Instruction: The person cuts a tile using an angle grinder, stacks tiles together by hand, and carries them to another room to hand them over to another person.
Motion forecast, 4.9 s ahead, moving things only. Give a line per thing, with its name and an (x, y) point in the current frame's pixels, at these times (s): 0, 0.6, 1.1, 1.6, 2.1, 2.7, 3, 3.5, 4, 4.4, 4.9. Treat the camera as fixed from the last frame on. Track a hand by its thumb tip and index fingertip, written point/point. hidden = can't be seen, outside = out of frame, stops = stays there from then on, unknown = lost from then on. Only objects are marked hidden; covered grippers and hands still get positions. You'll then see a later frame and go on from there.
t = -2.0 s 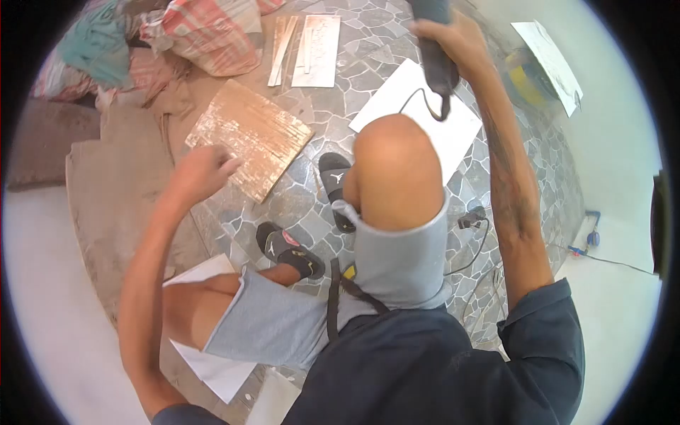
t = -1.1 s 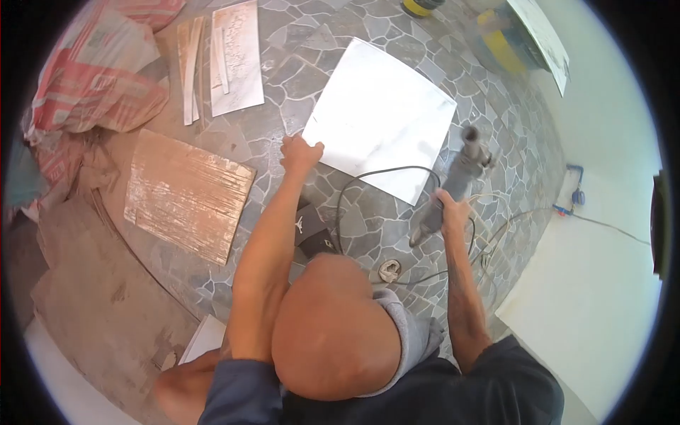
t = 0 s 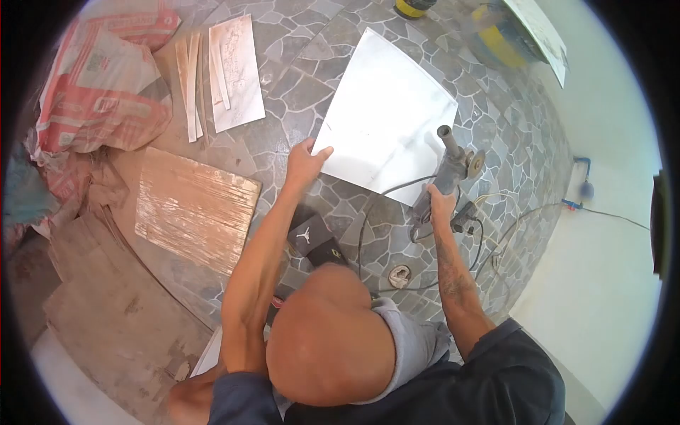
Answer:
grey corded angle grinder: (447, 178) (487, 217) (472, 225) (451, 206) (438, 217) (426, 214) (400, 193) (215, 176) (180, 191) (169, 176) (186, 169)
large white marble-look tile: (387, 117) (453, 111) outside outside outside (141, 335) (146, 286) (128, 292) (139, 292) (146, 270) (169, 242)
left hand: (330, 150)/(321, 148) (455, 47)/(426, 25) unknown
right hand: (429, 186)/(435, 183) (470, 231)/(478, 225) (458, 243)/(464, 234) (438, 227)/(443, 215) (427, 240)/(435, 226) (416, 237)/(422, 222) (393, 225)/(400, 209) (224, 207)/(227, 189) (184, 210)/(189, 204) (176, 196)/(182, 187) (193, 189)/(200, 179)

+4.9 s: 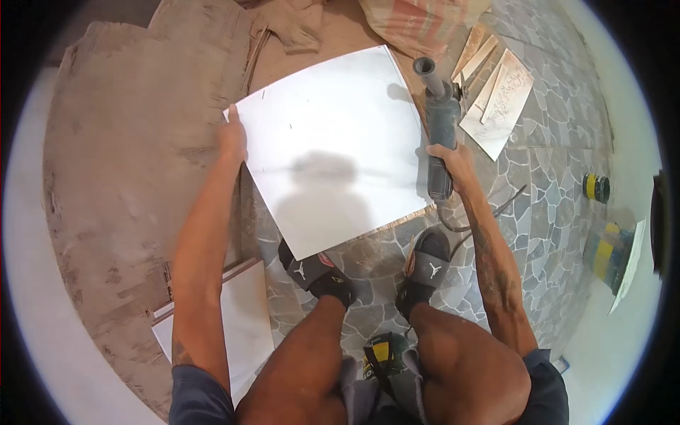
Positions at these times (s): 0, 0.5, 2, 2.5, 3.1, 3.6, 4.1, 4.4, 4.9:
grey corded angle grinder: (441, 127) (444, 128) (469, 187) (464, 193) (487, 197) (440, 188) (417, 132) (404, 99) (395, 79)
large white marble-look tile: (329, 147) (337, 146) (344, 145) (346, 145) (365, 149) stops
left hand: (232, 103)/(237, 121) (251, 104)/(255, 120) (296, 202)/(280, 198) (286, 193)/(276, 194) (343, 200)/(334, 176) (411, 183)/(412, 146) (393, 124)/(387, 122) (417, 89)/(406, 97) (411, 73)/(398, 72)
right hand: (432, 149)/(435, 147) (432, 149)/(435, 149) (459, 209)/(464, 197) (454, 214)/(458, 204) (482, 218)/(471, 206) (440, 223)/(429, 214) (417, 160)/(412, 159) (402, 135)/(403, 132) (396, 128)/(413, 123)

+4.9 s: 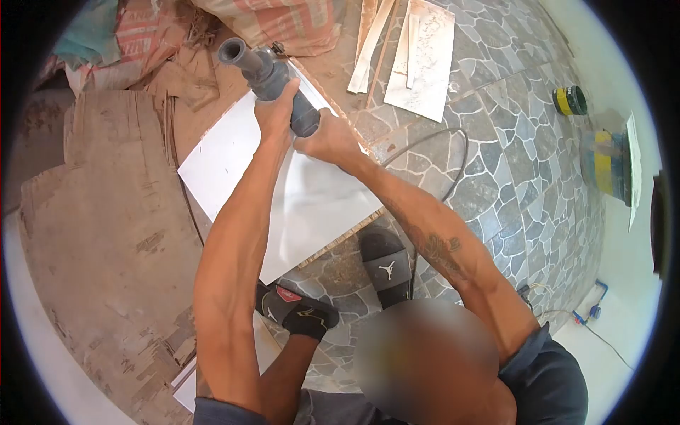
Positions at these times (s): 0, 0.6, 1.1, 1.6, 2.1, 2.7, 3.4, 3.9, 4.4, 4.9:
left hand: (295, 79)/(287, 83) (293, 78)/(287, 87) (296, 79)/(289, 87) (231, 116)/(211, 114) (234, 141)/(211, 127) (285, 80)/(285, 93) stops

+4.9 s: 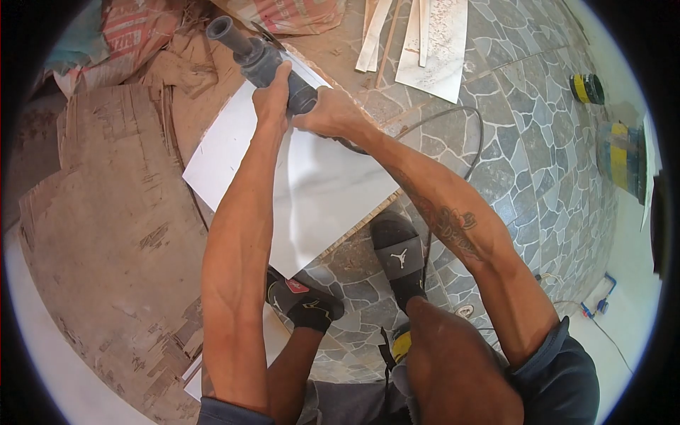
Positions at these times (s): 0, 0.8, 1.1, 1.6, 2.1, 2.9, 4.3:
grey corded angle grinder: (275, 74) (277, 75) (278, 76) (280, 78) (282, 81) (289, 88) (299, 98)
left hand: (289, 64)/(288, 76) (290, 65)/(289, 78) (291, 65)/(290, 78) (293, 68)/(290, 81) (295, 71)/(294, 84) (304, 77)/(300, 90) (314, 88)/(309, 99)
right hand: (301, 123)/(324, 111) (302, 123)/(324, 115) (302, 126)/(324, 116) (305, 129)/(326, 120) (308, 131)/(330, 123) (313, 141)/(339, 128) (327, 150)/(349, 140)

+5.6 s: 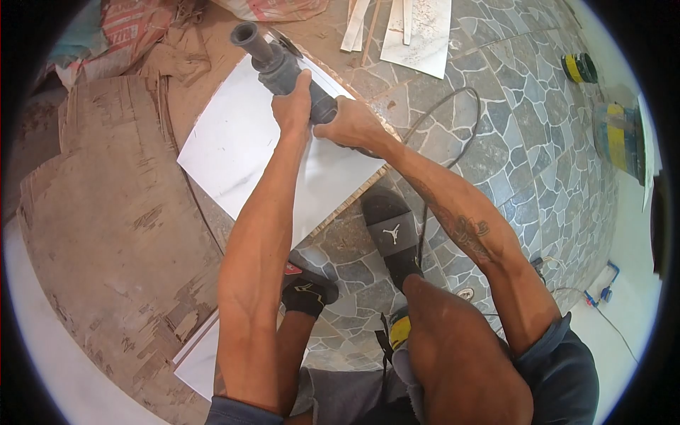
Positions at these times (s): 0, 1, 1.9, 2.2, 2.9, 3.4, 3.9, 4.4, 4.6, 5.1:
grey corded angle grinder: (293, 83) (301, 89) (307, 94) (309, 96) (319, 105) (323, 108) (326, 113) (331, 116) (332, 118) (336, 123)
left hand: (307, 73)/(303, 85) (315, 79)/(312, 89) (323, 86)/(316, 95) (325, 88)/(319, 95) (337, 94)/(328, 101) (340, 100)/(332, 104) (344, 104)/(336, 108) (350, 108)/(340, 112) (351, 110)/(341, 113) (355, 112)/(345, 116)
right hand: (320, 131)/(344, 113) (328, 140)/(349, 123) (337, 147)/(357, 132) (339, 148)/(356, 130) (350, 156)/(363, 135) (354, 160)/(368, 140) (358, 164)/(371, 144) (363, 170)/(376, 149) (362, 172)/(376, 151) (367, 175)/(379, 154)

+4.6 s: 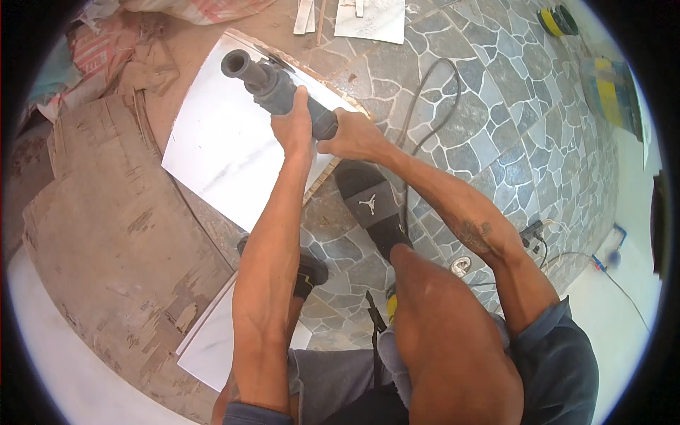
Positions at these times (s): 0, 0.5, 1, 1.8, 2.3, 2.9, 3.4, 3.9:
grey corded angle grinder: (288, 100) (293, 104) (299, 108) (306, 113) (310, 116) (316, 120) (320, 123) (323, 126)
left hand: (303, 89)/(298, 94) (306, 90)/(302, 96) (313, 95)/(306, 101) (320, 102)/(311, 106) (324, 106)/(315, 111) (329, 108)/(318, 114) (336, 111)/(325, 117) (336, 115)/(323, 120)
right hand: (324, 147)/(339, 125) (330, 149)/(343, 128) (336, 153)/(349, 132) (342, 161)/(355, 137) (343, 164)/(359, 144) (347, 170)/(363, 146) (354, 171)/(365, 145) (355, 174)/(367, 145)

